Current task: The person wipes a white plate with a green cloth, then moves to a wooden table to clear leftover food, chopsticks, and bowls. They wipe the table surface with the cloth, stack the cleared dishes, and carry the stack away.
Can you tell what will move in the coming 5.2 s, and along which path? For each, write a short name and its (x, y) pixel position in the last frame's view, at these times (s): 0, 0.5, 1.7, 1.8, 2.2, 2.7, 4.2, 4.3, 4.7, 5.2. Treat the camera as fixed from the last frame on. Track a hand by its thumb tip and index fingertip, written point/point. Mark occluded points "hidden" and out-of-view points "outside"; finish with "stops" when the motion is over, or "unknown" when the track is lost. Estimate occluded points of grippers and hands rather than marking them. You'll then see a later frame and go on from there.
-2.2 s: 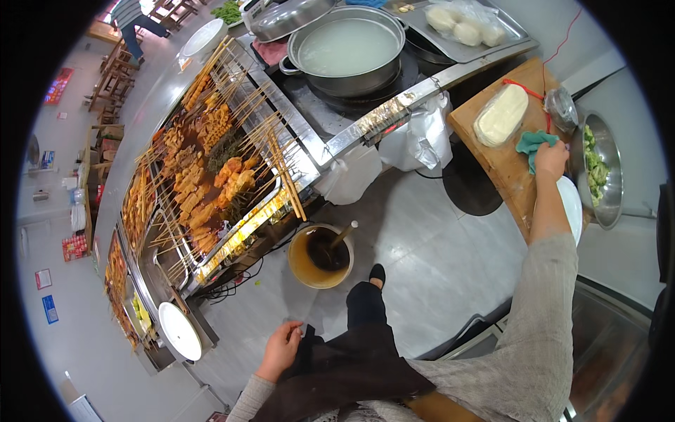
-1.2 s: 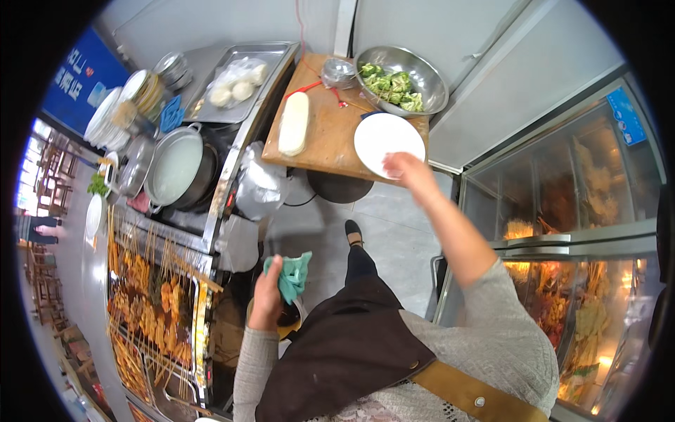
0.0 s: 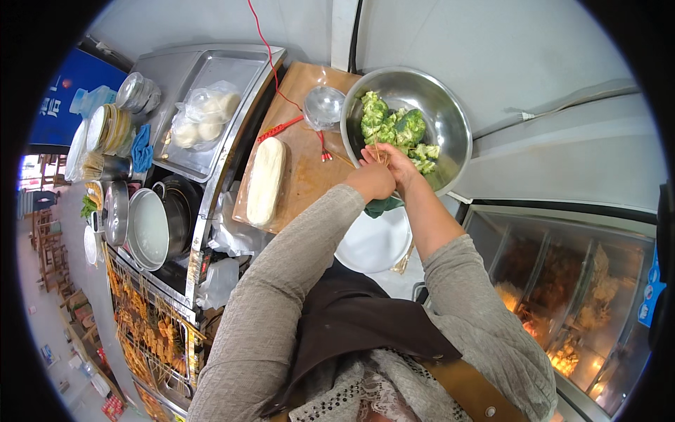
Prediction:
green cloth: (382, 206) (343, 230) (231, 345) (231, 343) (231, 346) (246, 373) (206, 397) (224, 401) (211, 410) (218, 418)
bunch of broccoli skewers: (393, 132) (403, 140) (143, 248) (144, 246) (147, 240) (138, 289) (153, 375) stops
left hand: (385, 184)/(380, 186) (341, 209)/(348, 196) (217, 340)/(218, 329) (218, 337)/(219, 327) (218, 341)/(219, 331) (235, 377)/(233, 370) (214, 415)/(217, 413) (215, 416)/(218, 414) (216, 418)/(220, 412) (210, 419)/(212, 412)
right hand: (378, 141)/(367, 146) (400, 159)/(391, 154) (175, 237)/(177, 236) (173, 231)/(177, 232) (181, 223)/(178, 207) (156, 268)/(143, 260) (202, 397)/(195, 393) (217, 402)/(212, 394) (206, 410)/(201, 406) (223, 421)/(218, 419)

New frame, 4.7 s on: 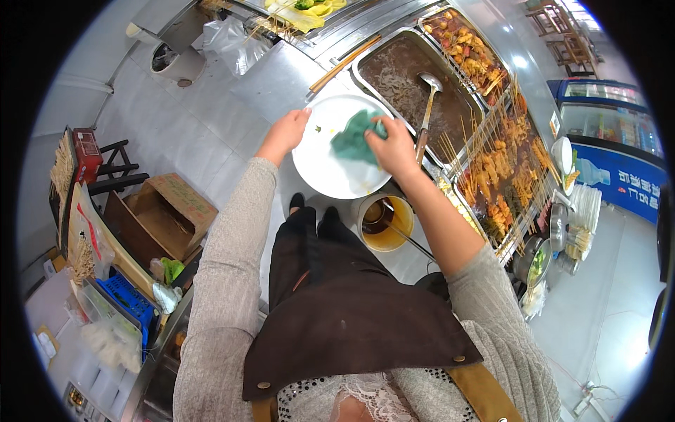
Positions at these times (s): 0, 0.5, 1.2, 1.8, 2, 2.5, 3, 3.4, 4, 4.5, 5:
green cloth: (356, 138) (317, 124) (376, 136) (308, 153) (241, 138) (138, 68) (86, 77) (115, 30) stops
round white plate: (342, 147) (362, 127) (344, 131) (305, 107) (247, 88) (91, 82) hidden hidden hidden hidden hidden
left hand: (309, 109)/(305, 116) (317, 99)/(329, 115) (311, 102)/(311, 101) (267, 85)/(271, 84) (200, 88)/(206, 87) (77, 100)/(84, 98) unknown
right hand: (369, 133)/(374, 122) (308, 134)/(311, 119) (384, 150)/(381, 134) (308, 163)/(310, 148) (251, 134)/(247, 119) (141, 69)/(139, 61) (86, 80)/(84, 75) (107, 29)/(118, 21) stops

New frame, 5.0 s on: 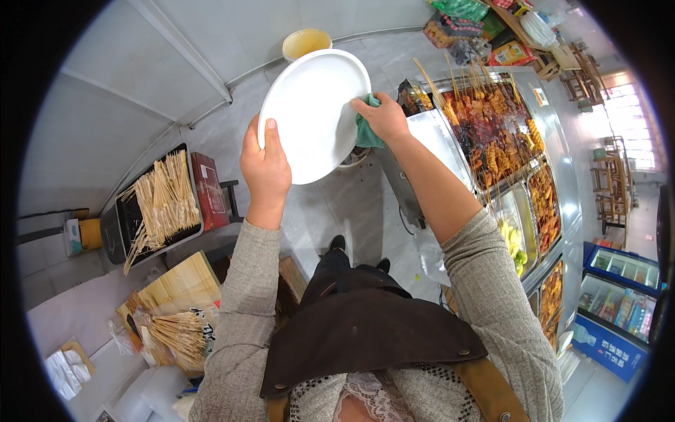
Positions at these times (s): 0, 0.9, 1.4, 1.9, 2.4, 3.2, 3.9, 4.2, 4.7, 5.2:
green cloth: (368, 124) (342, 126) (375, 107) (305, 142) (387, 155) (411, 189) (401, 160) (395, 194) (487, 292) (523, 326)
round white plate: (314, 116) (314, 103) (322, 126) (340, 150) (326, 165) (337, 166) (347, 187) (346, 156) (401, 178) (450, 234)
left hand: (271, 120)/(272, 110) (266, 108)/(276, 100) (275, 124)/(281, 122) (277, 148)/(295, 141) (284, 154)/(290, 154) (292, 150)/(298, 149) (306, 156)/(306, 152) (294, 148)/(292, 141) (369, 162)/(361, 152) (437, 219)/(433, 217)
right hand: (354, 105)/(370, 99) (329, 138)/(333, 127) (371, 113)/(378, 109) (297, 163)/(293, 145) (381, 153)/(379, 143) (411, 174)/(406, 169) (385, 155)/(392, 143) (375, 181)/(365, 182) (461, 281)/(453, 272) (494, 313)/(496, 318)

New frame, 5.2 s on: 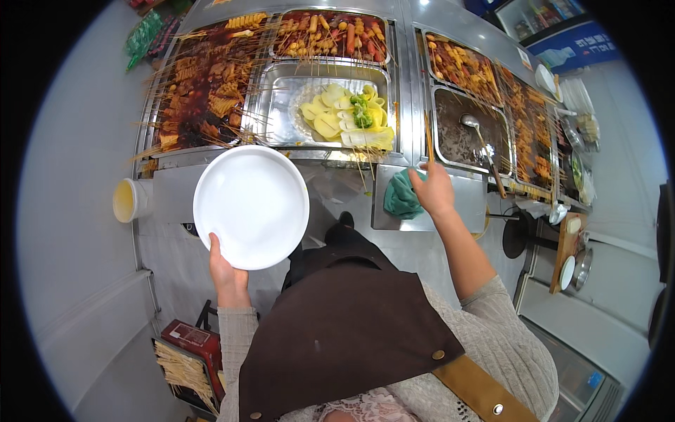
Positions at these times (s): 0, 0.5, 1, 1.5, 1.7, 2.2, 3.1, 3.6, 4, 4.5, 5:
round white plate: (251, 207) (267, 198) (279, 167) (278, 158) (258, 163) (255, 170) (250, 181) (254, 178) (293, 157) (351, 132) (396, 32)
bunch of cabbage and green vegetable skewers: (365, 119) (365, 117) (364, 106) (268, 157) (254, 165) (251, 170) (246, 179) (249, 176) (284, 147) (328, 124) (375, 20)
bunch of potato slice skewers: (328, 112) (328, 112) (328, 112) (328, 112) (328, 112) (339, 114) (341, 113) (354, 103) (339, 116) (372, 119) (409, 27)
left hand: (213, 233)/(226, 221) (228, 226)/(240, 217) (230, 183)/(251, 172) (228, 176)/(248, 164) (210, 188)/(230, 174) unknown
right hand: (405, 174)/(422, 169) (362, 152)/(368, 152) (378, 155)/(369, 159) (290, 210)/(287, 210) (345, 167)/(348, 160) (364, 152)/(371, 144) (359, 142)/(363, 150) (381, 140)/(382, 143) (374, 175)/(367, 175) (393, 185)/(398, 169) (480, 167)/(472, 161)

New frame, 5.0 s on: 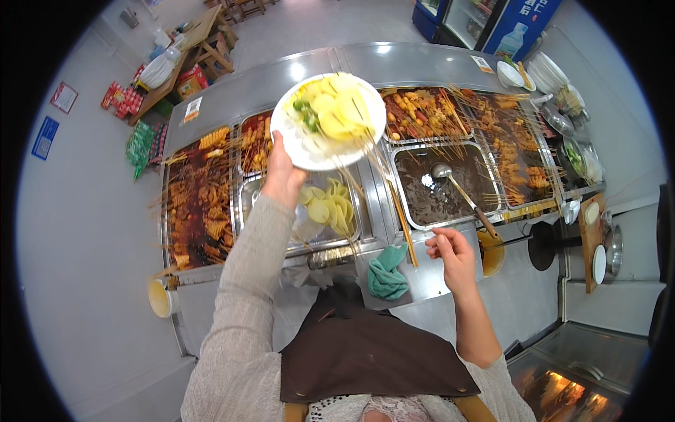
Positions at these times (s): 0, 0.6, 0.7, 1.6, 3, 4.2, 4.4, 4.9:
round white plate: (328, 121) (341, 76) stops
bunch of cabbage and green vegetable skewers: (307, 116) (328, 72) (331, 72) (335, 73) (328, 75) (328, 75) hidden hidden
bunch of potato slice skewers: (341, 108) (348, 68) (351, 68) stops
left hand: (276, 130)/(297, 124) (309, 76)/(318, 79) (313, 76)/(321, 80) (353, 93)/(357, 97) (340, 102)/(332, 97) (498, 340)/(495, 336) (526, 316)/(521, 312) (559, 277)/(555, 276)
right hand: (441, 236)/(433, 231) (422, 279)/(419, 279) (420, 278)/(417, 277) (386, 111)/(391, 107) (366, 101)/(370, 101) (500, 371)/(497, 368) (528, 349)/(524, 347) (568, 313)/(564, 313)

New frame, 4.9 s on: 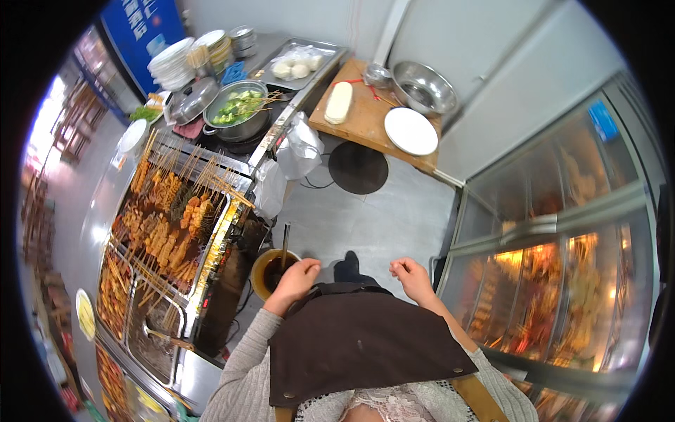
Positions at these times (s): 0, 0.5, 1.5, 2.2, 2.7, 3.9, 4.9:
left hand: (318, 267)/(319, 263) (304, 216)/(306, 216) (265, 165)/(270, 167) (263, 175)/(268, 176) stops
right hand: (395, 266)/(392, 267) (287, 107)/(290, 94) (271, 105)/(271, 104) (264, 96)/(271, 95) (269, 93)/(268, 101) (268, 111)/(261, 107) (266, 113)/(269, 109)

